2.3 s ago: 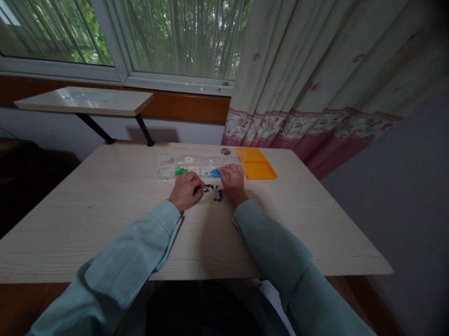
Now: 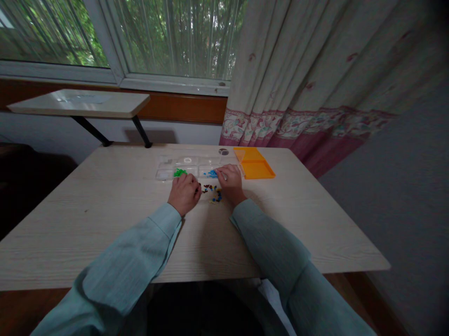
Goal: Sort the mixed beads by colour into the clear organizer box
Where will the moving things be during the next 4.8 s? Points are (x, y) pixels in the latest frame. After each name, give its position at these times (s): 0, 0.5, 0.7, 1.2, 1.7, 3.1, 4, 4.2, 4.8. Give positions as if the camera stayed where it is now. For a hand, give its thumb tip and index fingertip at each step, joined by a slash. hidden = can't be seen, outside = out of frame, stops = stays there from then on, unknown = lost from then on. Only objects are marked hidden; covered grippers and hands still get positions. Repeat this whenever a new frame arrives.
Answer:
left hand: (201, 191)/(199, 191) (202, 186)/(200, 187) (198, 179)/(197, 183) (198, 176)/(198, 182) (198, 176)/(199, 183) (206, 187)/(206, 187) (201, 189)/(204, 188) stops
right hand: (217, 171)/(215, 172) (217, 171)/(216, 172) (211, 175)/(209, 174) (201, 181)/(199, 179) (203, 182)/(200, 181) (217, 170)/(215, 170) stops

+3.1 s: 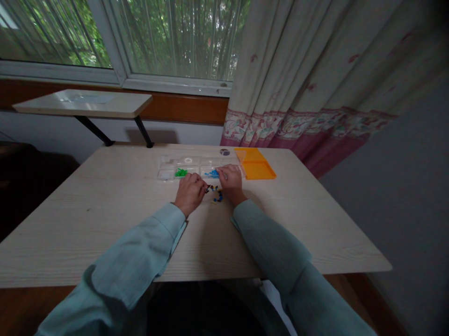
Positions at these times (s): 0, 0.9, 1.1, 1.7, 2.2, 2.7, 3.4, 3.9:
left hand: (208, 188)/(207, 188) (202, 189)/(205, 188) (202, 189)/(204, 188) (201, 190)/(202, 187) (206, 190)/(203, 188) (207, 187)/(204, 188) (198, 176)/(195, 172) (200, 177)/(197, 173)
right hand: (218, 170)/(216, 170) (218, 170)/(216, 170) (218, 170)/(216, 171) (218, 171)/(216, 171) (218, 170)/(215, 171) (218, 170)/(216, 171) (203, 182)/(201, 179) (201, 183)/(199, 182)

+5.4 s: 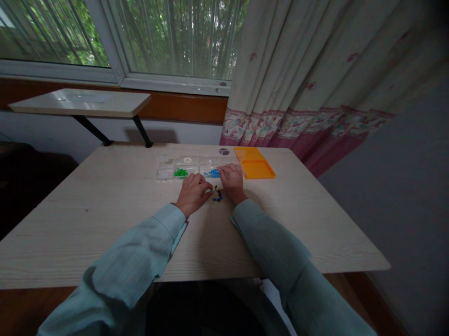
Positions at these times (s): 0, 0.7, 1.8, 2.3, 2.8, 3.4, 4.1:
left hand: (211, 193)/(212, 189) (203, 180)/(202, 181) (199, 177)/(197, 173) (198, 177)/(198, 172) (200, 180)/(203, 177) (214, 191)/(217, 187) (214, 189)/(213, 188)
right hand: (220, 169)/(218, 169) (217, 171)/(215, 170) (202, 181)/(200, 178) (216, 170)/(214, 171) (220, 169)/(218, 168) stops

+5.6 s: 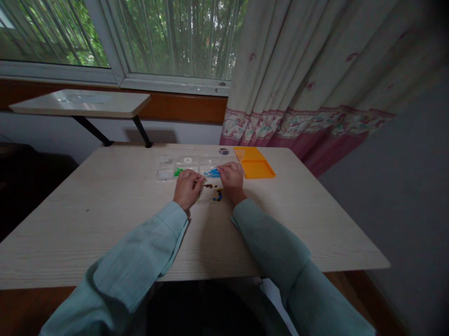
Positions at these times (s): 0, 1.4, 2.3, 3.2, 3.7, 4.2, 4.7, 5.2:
left hand: (203, 178)/(203, 180) (203, 185)/(203, 186) (207, 190)/(204, 190) (205, 196)/(200, 190) (205, 192)/(202, 191) (199, 177)/(198, 181) (199, 178)/(199, 182) (196, 175)/(198, 178)
right hand: (219, 168)/(217, 168) (220, 168)/(217, 168) (221, 168)/(217, 168) (220, 168)/(216, 169) (220, 168)/(217, 169) (203, 181)/(201, 178) (203, 182)/(201, 180) (219, 170)/(217, 171)

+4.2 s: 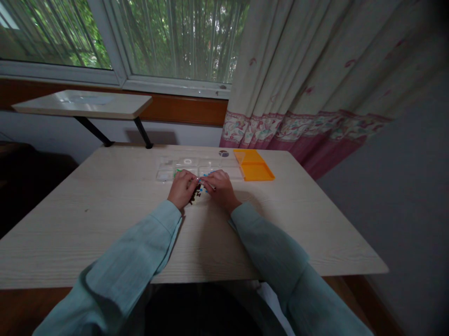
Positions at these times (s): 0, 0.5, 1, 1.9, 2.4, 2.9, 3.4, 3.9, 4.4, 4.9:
small blue bead: hidden hidden hidden hidden (203, 189) (201, 179) (200, 180) hidden hidden hidden
left hand: (198, 178)/(198, 182) (199, 179)/(199, 183) (195, 177)/(198, 179) (203, 191)/(200, 188) (203, 189)/(201, 189) (199, 179)/(198, 181) (199, 179)/(199, 184) (198, 178)/(201, 180) (202, 185)/(203, 184) (208, 194)/(207, 189)
right hand: (203, 183)/(200, 180) (202, 183)/(200, 182) (219, 172)/(217, 173) (221, 171)/(217, 171) (219, 172)/(216, 173) (204, 183)/(202, 179) (202, 183)/(201, 182) (219, 171)/(218, 172) stops

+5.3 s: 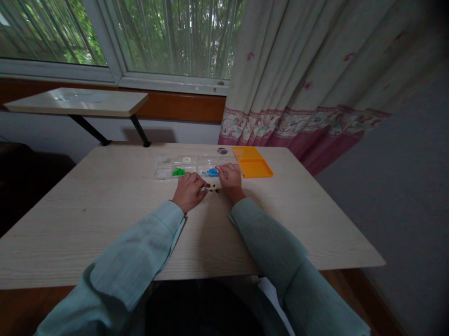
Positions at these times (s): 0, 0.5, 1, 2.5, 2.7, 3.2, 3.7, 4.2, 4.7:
small blue bead: (206, 189) (204, 185) (202, 181) hidden hidden hidden hidden hidden hidden
left hand: (206, 191)/(206, 186) (206, 189)/(205, 188) (200, 180)/(199, 183) (208, 205)/(206, 195) (208, 206)/(206, 196) (213, 192)/(215, 187) (216, 193)/(216, 190) (209, 185)/(205, 186) (196, 174)/(196, 180)
right hand: (219, 168)/(216, 169) (218, 168)/(215, 169) (216, 169)/(214, 171) (218, 169)/(215, 169) (218, 168)/(216, 168) (218, 169)/(216, 168) (218, 169)/(216, 169) (216, 170)/(214, 170) (202, 180)/(199, 175)

